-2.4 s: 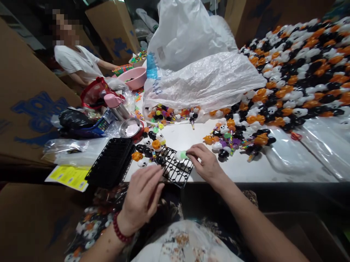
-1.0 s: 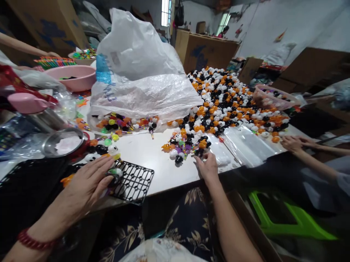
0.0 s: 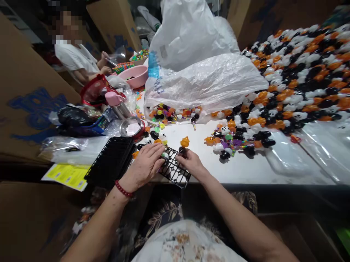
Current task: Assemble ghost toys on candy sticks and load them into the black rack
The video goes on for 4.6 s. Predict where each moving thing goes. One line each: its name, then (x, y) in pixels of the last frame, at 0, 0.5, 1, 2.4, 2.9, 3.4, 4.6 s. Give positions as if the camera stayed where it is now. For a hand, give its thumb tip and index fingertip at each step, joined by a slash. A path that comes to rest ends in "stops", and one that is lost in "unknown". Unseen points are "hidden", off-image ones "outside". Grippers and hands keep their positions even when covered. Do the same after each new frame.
orange pumpkin toy with black collar: (184, 144) (176, 144) (176, 145) (176, 145) (176, 145) (176, 146) (172, 152)
left hand: (163, 160)/(169, 148) (159, 154)/(161, 148) (148, 153)/(156, 151) (166, 151)/(164, 154) (164, 147)/(160, 151) (164, 147)/(163, 151) (171, 154)/(176, 148)
right hand: (176, 156)/(178, 155) (170, 154)/(170, 151) (171, 155)/(171, 153) (171, 155)/(171, 153) (172, 155)/(171, 154) (173, 156)/(171, 154) (173, 158)/(168, 158)

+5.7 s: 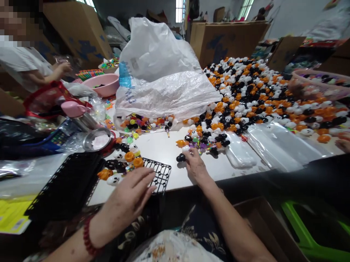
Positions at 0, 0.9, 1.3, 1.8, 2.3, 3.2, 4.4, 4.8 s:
black ghost toy with white collar: (182, 157) (167, 170) (151, 157) (143, 158) hidden hidden hidden hidden
white ghost toy with green collar: hidden (193, 139) (193, 139) (193, 139) (193, 139) (154, 147) (147, 155) (139, 149)
left hand: (152, 186)/(158, 174) (166, 176)/(163, 171) (145, 182)/(149, 172) (141, 164)/(144, 149) (143, 163)/(144, 151) (143, 163)/(147, 153) (145, 161)/(149, 151) (154, 196)/(161, 181)
right hand: (188, 160)/(182, 153) (176, 154)/(176, 153) (158, 148)/(158, 147) (143, 155)/(137, 152) (173, 152)/(170, 147) (149, 158)/(150, 156) (151, 162)/(145, 161) (189, 151)/(184, 147)

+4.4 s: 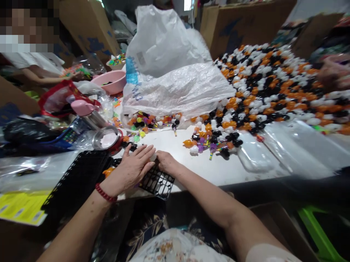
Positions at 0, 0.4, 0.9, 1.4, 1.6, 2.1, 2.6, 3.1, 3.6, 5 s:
black grid rack: (155, 180) (159, 175) (160, 167) (158, 165) (159, 163) (160, 162) (157, 164) (158, 166) (159, 164) (163, 161)
white ghost toy with green collar: (154, 156) (151, 146) stops
white ghost toy with purple collar: (195, 150) (196, 150) (178, 149) (175, 161) (169, 164) (160, 169) stops
orange pumpkin toy: (189, 143) (189, 143) (189, 143) (189, 143) (189, 143) (189, 143) (184, 143) (185, 140) (172, 149) (160, 153)
left hand: (152, 162)/(156, 151) (161, 199)/(168, 184) (168, 183)/(165, 170) (166, 190)/(165, 176) (161, 188)/(162, 177) (160, 189)/(163, 177) (160, 196)/(162, 183) (165, 183)/(166, 167) (144, 155)/(143, 153) (156, 159)/(157, 154)
right hand: (158, 161)/(152, 160) (198, 151)/(192, 147) (189, 152)/(186, 150) (170, 170)/(171, 169) (161, 172)/(164, 172) (161, 172)/(160, 171) (189, 151)/(186, 147) (189, 151)/(188, 150) (168, 162)/(168, 161) (162, 164)/(159, 160)

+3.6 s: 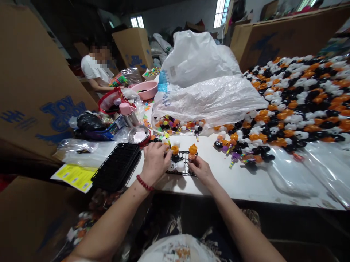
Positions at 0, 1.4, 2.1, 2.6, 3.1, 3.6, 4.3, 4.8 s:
black grid rack: (181, 162) (186, 160) (187, 155) (187, 160) (184, 161) (185, 162) stops
orange pumpkin toy: (193, 151) (182, 153) (182, 159) hidden hidden hidden hidden hidden
black ghost toy with orange collar: hidden hidden hidden hidden (238, 152) (226, 150) (203, 148) (194, 156)
left hand: (171, 151)/(170, 149) (182, 156)/(183, 151) (187, 162)/(190, 151) (187, 163)/(189, 152) (186, 164)/(188, 155) (186, 167)/(189, 157) (186, 166)/(187, 153) (186, 166)/(188, 153)
right hand: (189, 162)/(189, 162) (183, 164)/(180, 160) (182, 164)/(180, 163) (239, 155)/(239, 150) (240, 158)/(238, 158) (218, 151)/(228, 149) (206, 158)/(204, 156) (199, 162)/(199, 161)

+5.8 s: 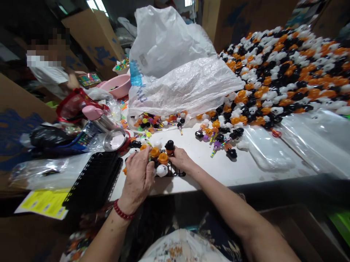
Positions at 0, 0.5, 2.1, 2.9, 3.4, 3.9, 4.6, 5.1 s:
black grid rack: (170, 166) (161, 171) (157, 173) (168, 162) stops
black ghost toy with purple collar: hidden hidden hidden (204, 139) (192, 142) (173, 140) (168, 142) (168, 144)
left hand: (152, 164)/(152, 147) (133, 164)/(134, 149) (146, 168)/(146, 152) (166, 159)/(167, 148) (166, 159)/(166, 147) (165, 158)/(166, 146) (165, 159)/(166, 146) (168, 151)/(168, 138)
right hand: (168, 156)/(167, 153) (171, 159)/(166, 156) (168, 160)/(165, 159) (204, 151)/(210, 146) (189, 152)/(191, 153) (167, 149)/(168, 146) (169, 149)/(166, 147) (168, 151)/(166, 149)

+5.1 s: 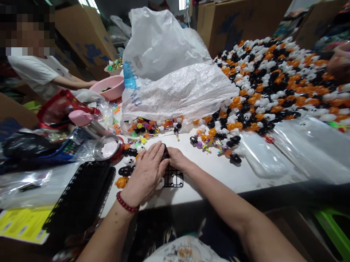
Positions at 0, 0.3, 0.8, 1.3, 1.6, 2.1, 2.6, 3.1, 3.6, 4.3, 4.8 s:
black grid rack: (168, 176) (168, 177) (165, 169) (162, 174) (162, 175) (157, 180) (163, 172) (163, 176) stops
black ghost toy with purple collar: (165, 152) (163, 151) (159, 148) stops
orange pumpkin toy with purple collar: hidden hidden hidden (202, 152) (172, 188) (161, 188) (163, 185) (164, 182) hidden hidden hidden
black ghost toy with purple collar: (195, 141) (195, 141) (195, 141) (195, 141) (195, 141) (195, 141) (195, 141) (193, 142) (179, 171) (170, 179) (172, 177)
left hand: (166, 162)/(166, 147) (166, 160)/(165, 148) (186, 193)/(186, 181) (175, 196)/(177, 183) (165, 205)/(168, 198) (160, 210)/(165, 202) (161, 184)/(165, 173) (161, 179)/(166, 173) (161, 177)/(167, 169) (163, 175)/(174, 166) (159, 176)/(170, 167)

